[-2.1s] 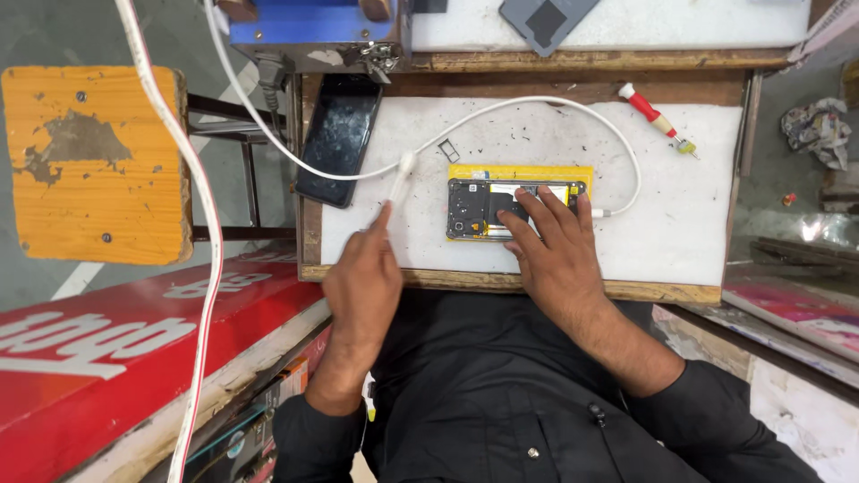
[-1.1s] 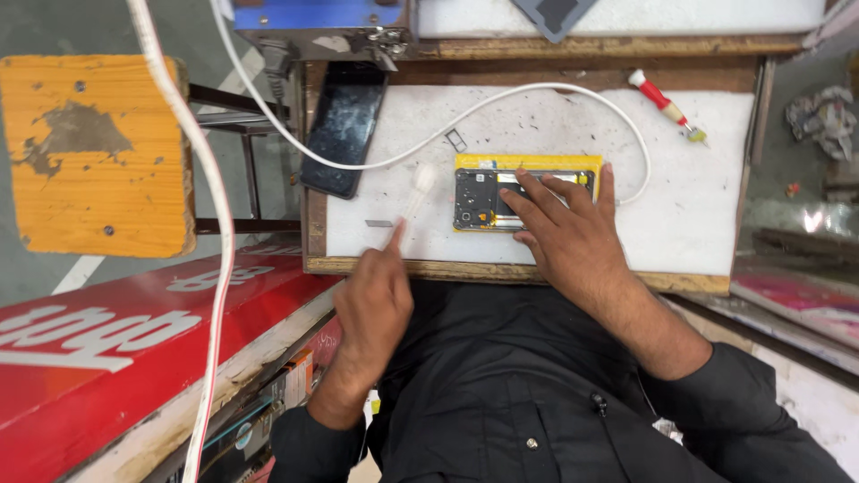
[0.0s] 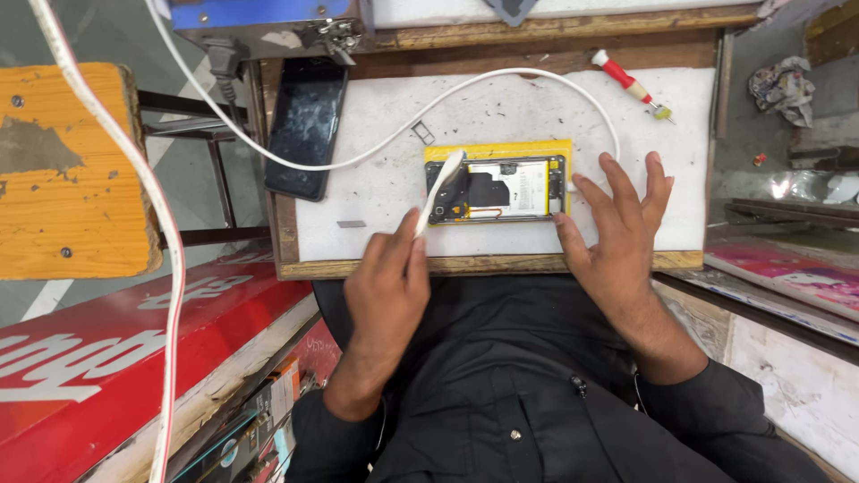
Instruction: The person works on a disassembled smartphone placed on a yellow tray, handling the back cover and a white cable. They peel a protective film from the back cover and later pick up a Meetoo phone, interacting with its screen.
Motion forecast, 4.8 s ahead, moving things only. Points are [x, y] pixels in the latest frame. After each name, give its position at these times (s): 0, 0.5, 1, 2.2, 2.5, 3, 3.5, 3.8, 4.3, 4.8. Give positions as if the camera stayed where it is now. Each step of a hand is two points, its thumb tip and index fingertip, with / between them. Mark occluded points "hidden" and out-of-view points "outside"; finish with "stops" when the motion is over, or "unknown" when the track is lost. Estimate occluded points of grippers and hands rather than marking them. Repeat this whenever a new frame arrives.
white toothbrush: [428, 208] [513, 248] [466, 252] [493, 251] [478, 241] [370, 204] [368, 223] [389, 247] [339, 168] [328, 117]
left hand: [420, 243]/[415, 210] [503, 273]/[519, 234] [452, 279]/[464, 249] [487, 276]/[494, 244] [483, 279]/[493, 251] [374, 242]/[370, 215] [363, 250]/[361, 225] [372, 274]/[373, 250] [326, 210]/[325, 177] [418, 232]/[407, 224]
right hand: [558, 220]/[575, 179] [539, 234]/[594, 150] [544, 230]/[554, 178] [601, 213]/[600, 173] [607, 212]/[608, 174] [535, 228]/[546, 180] [536, 226]/[546, 180] [537, 228]/[548, 184] stops

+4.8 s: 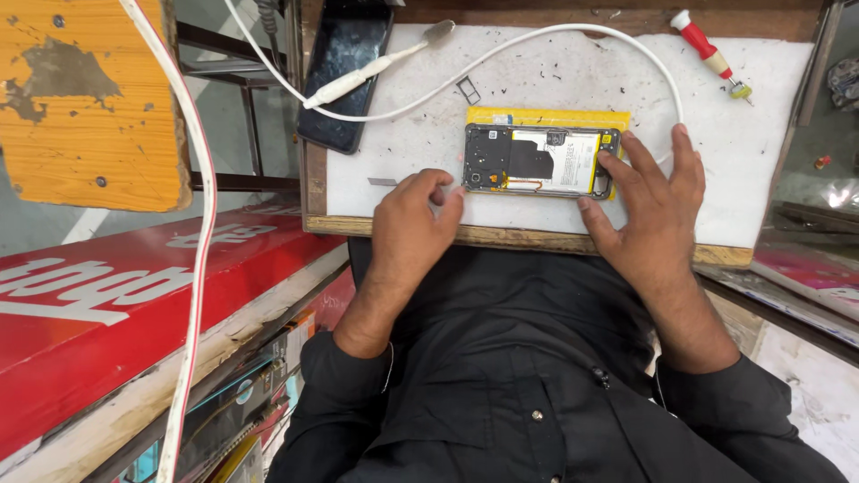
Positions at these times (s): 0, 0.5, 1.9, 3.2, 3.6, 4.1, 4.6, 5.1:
gray phone back cover: hidden hidden hidden outside outside outside outside [625, 70]
left hand: [458, 192]/[446, 182] [474, 190]/[457, 185] [541, 194]/[580, 154] [447, 114]/[444, 79] [475, 148]/[463, 92] [525, 41]/outside [563, 56]/[576, 40] [534, 139]/[526, 138]
right hand: [588, 203]/[608, 161] [589, 205]/[608, 162] [619, 193]/[640, 155] [630, 189]/[640, 157] [551, 200]/[551, 134] [551, 193]/[550, 137] [635, 102]/[644, 60] [594, 128]/[585, 130]

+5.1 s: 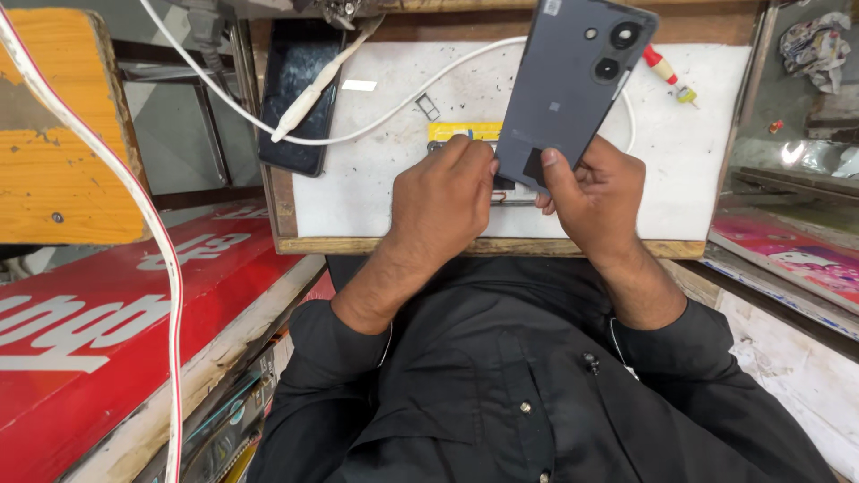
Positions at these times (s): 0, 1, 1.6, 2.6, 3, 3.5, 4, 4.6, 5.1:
gray phone back cover: [573, 91] [602, 114] [628, 143] [622, 173] [622, 177] [613, 183] [588, 174] [570, 194] [579, 196]
left hand: [493, 166]/[485, 166] [480, 145]/[490, 157] [507, 170]/[508, 174] [506, 162]/[506, 173] [502, 167]/[501, 171] [496, 168]/[494, 174] [360, 129]/[353, 106] [457, 175]/[460, 185] [448, 167]/[461, 174]
right hand: [550, 149]/[542, 150] [547, 161]/[540, 151] [551, 165]/[538, 156] [541, 180]/[538, 162] [539, 178]/[537, 158] [531, 185]/[526, 163] [511, 193]/[500, 176] [496, 204]/[486, 188] [502, 204]/[489, 191]

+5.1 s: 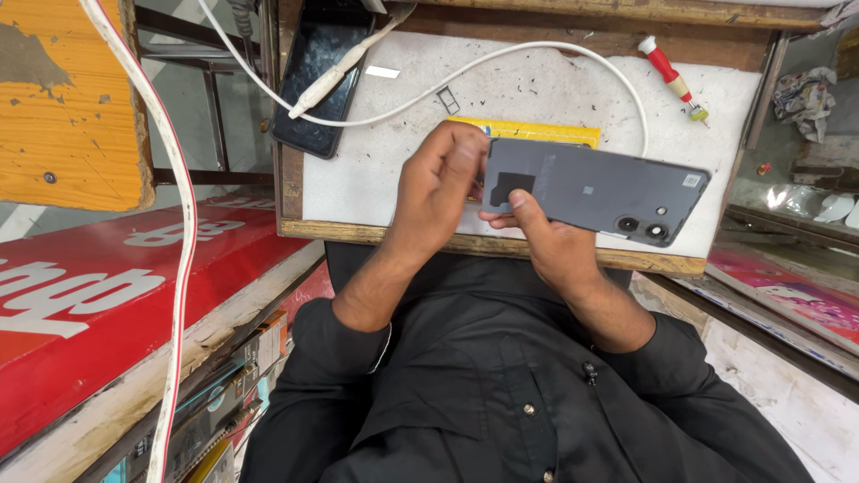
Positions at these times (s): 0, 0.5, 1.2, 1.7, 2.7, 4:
gray phone back cover: [596, 190] [589, 202] [663, 150] [649, 129] [631, 139] [558, 57]
left hand: [471, 149]/[483, 159] [483, 132]/[497, 151] [552, 77]/[553, 82] [539, 59]/[543, 75] [534, 65]/[525, 73] [541, 155]/[540, 149]
right hand: [517, 195]/[505, 182] [514, 203]/[505, 184] [575, 142]/[566, 124] [559, 136]/[551, 118] [548, 144]/[539, 127] [569, 153]/[563, 141]

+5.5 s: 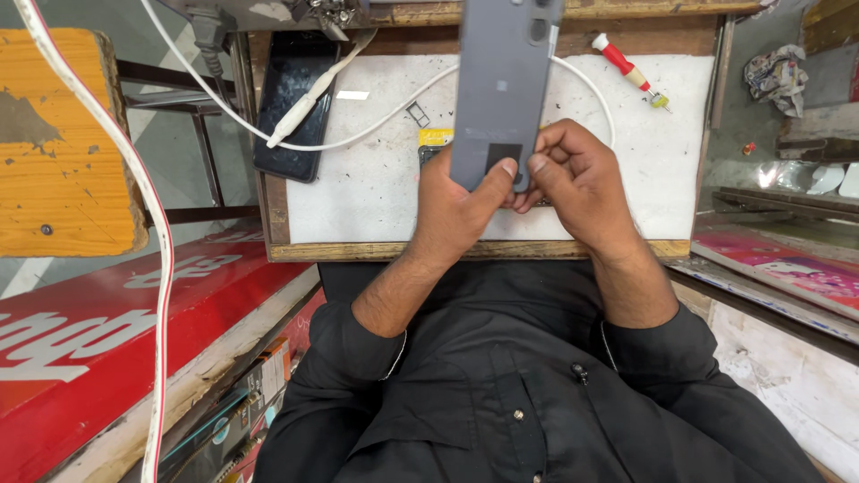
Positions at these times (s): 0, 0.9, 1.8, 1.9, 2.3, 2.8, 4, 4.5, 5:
gray phone back cover: [503, 78] [523, 88] [523, 96] [519, 97] [526, 99] [535, 97] [542, 96] [550, 99] [594, 103]
left hand: [509, 166]/[512, 163] [513, 174]/[514, 154] [522, 178]/[527, 172] [518, 177]/[521, 171] [524, 181]/[526, 175] [533, 182]/[536, 174] [538, 179]/[539, 174] [541, 178]/[540, 172] [570, 186]/[568, 178]
right hand: [541, 153]/[533, 159] [652, 102]/[623, 131] [548, 161]/[542, 169] [541, 173]/[539, 168] [549, 172]/[547, 174] [569, 144]/[560, 160] [589, 153]/[569, 155] [565, 167]/[565, 164] [606, 159]/[600, 166]

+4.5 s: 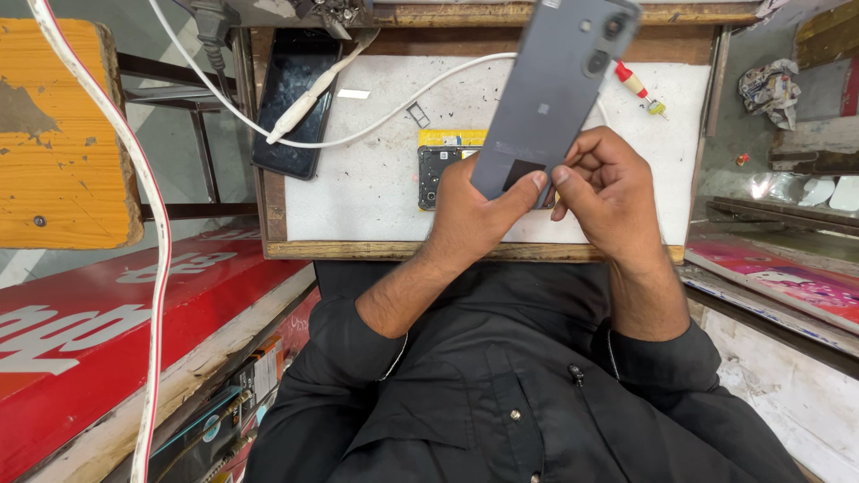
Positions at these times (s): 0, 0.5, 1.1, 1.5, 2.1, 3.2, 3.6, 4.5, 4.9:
gray phone back cover: [550, 102] [593, 107] [547, 102] [555, 110] [518, 145] [540, 155] [546, 151] [602, 160] [600, 160]
left hand: [540, 181]/[539, 175] [569, 189]/[568, 181] [521, 179]/[519, 163] [529, 182]/[530, 156] [527, 196]/[528, 185] [542, 203]/[544, 192] [553, 200]/[552, 189] [596, 213]/[595, 201] [596, 211]/[593, 202]
right hand: [564, 171]/[565, 167] [606, 163]/[599, 169] [599, 140]/[589, 154] [577, 166]/[575, 149] [545, 177]/[542, 182] [566, 193]/[567, 194] [576, 189]/[575, 194] [628, 197]/[624, 203] [649, 182]/[625, 187]

